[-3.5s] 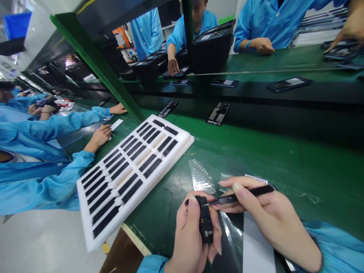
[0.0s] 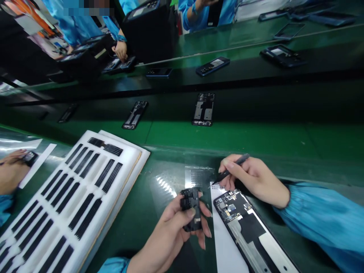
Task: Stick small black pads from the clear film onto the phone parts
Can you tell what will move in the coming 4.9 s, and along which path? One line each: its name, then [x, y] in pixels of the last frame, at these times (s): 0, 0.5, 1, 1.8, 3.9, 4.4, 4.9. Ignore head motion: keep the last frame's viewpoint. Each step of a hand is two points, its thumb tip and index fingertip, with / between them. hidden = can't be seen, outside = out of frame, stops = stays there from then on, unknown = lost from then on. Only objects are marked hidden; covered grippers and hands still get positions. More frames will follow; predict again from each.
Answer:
black tweezers: [230, 170] [228, 188] [226, 191] [238, 154] [247, 167] stops
bunch of flat black phone parts: [192, 209] [197, 213] [195, 213] [188, 223] hidden outside outside
open phone chassis: [252, 231] [252, 231] [252, 231] [252, 231] hidden [239, 226] [240, 227]
left hand: [193, 206]/[202, 199] [196, 217]/[207, 211] [197, 216]/[206, 212] [209, 231]/[203, 229] unknown
right hand: [223, 163]/[225, 184] [221, 178]/[222, 207] [221, 183]/[221, 205] [237, 139]/[231, 152] [235, 159]/[242, 171] stops

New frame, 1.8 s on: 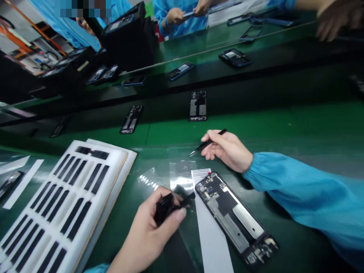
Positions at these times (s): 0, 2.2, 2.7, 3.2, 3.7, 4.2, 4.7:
black tweezers: [208, 142] [218, 153] [218, 154] [218, 153] [217, 151] [210, 161] [214, 166]
bunch of flat black phone parts: [169, 207] hidden [256, 241] [254, 241] [218, 223] [190, 209] [196, 214]
open phone chassis: [234, 218] hidden [225, 207] [225, 208] [227, 206] [233, 210] [233, 210]
right hand: [204, 129]/[203, 141] [208, 147]/[214, 157] [208, 147]/[214, 156] [208, 146]/[215, 155] [208, 144]/[214, 155] [203, 155]/[202, 165] [209, 165]/[205, 172]

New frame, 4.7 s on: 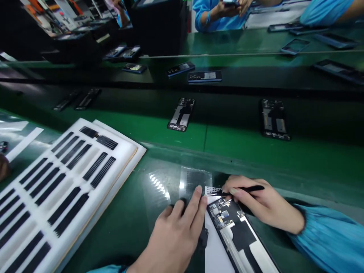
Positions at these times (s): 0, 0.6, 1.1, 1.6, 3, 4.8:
black tweezers: [239, 190] [230, 183] [224, 177] [236, 192] [267, 245] hidden
bunch of flat black phone parts: [203, 237] [207, 240] [206, 238] [205, 238] [175, 222] [137, 255]
open phone chassis: [242, 239] [242, 239] [242, 239] [242, 239] [251, 268] hidden
left hand: [184, 222]/[205, 198] [187, 225]/[205, 199] [188, 224]/[205, 198] [185, 219]/[204, 198] [192, 212]/[190, 217] [131, 265]/[151, 242]
right hand: [233, 188]/[225, 194] [222, 183]/[222, 194] [215, 175]/[211, 186] [228, 186]/[218, 189] [255, 238]/[264, 240] unknown

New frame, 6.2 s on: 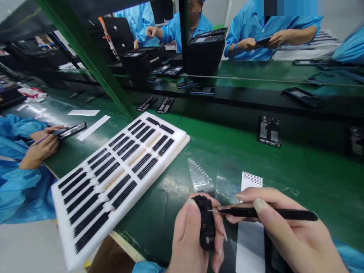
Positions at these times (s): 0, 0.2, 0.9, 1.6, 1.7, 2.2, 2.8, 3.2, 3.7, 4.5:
black tweezers: [264, 213] [265, 214] [264, 212] [256, 163] [254, 163] [254, 164] [268, 172] [266, 177] [270, 181] [274, 172]
bunch of flat black phone parts: [205, 221] [208, 224] [208, 220] [220, 186] [222, 188] [207, 177] [228, 183] [231, 185] [231, 186] [239, 194]
left hand: [191, 199]/[216, 206] [195, 200]/[219, 208] [209, 203]/[219, 207] [209, 186]/[219, 178] [206, 186]/[224, 176] [207, 190]/[225, 176] [230, 183]/[234, 180] [235, 187]/[242, 183] [233, 185]/[241, 188] [221, 193]/[240, 181]
right hand: [252, 200]/[237, 202] [253, 201]/[237, 203] [251, 201]/[237, 207] [252, 154]/[249, 164] [250, 156]/[248, 167] [248, 159]/[246, 168] [264, 163]/[257, 172] [261, 172]/[254, 177] [266, 177]/[257, 182] [268, 168]/[263, 174]

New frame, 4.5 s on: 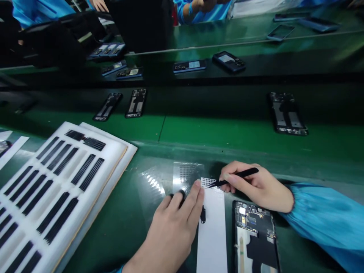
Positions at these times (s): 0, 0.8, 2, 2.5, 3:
black tweezers: [233, 178] [226, 175] [280, 197] [287, 201] [329, 203]
bunch of flat black phone parts: [200, 212] [204, 214] [164, 196] hidden hidden
open phone chassis: [257, 246] [257, 246] [257, 246] [257, 246] [254, 259]
left hand: [180, 216]/[202, 191] [184, 218]/[204, 192] [177, 198]/[173, 187] unknown
right hand: [225, 176]/[223, 182] [217, 177]/[216, 186] [268, 189]/[251, 191] [275, 197]/[259, 199] [328, 189]/[305, 181]

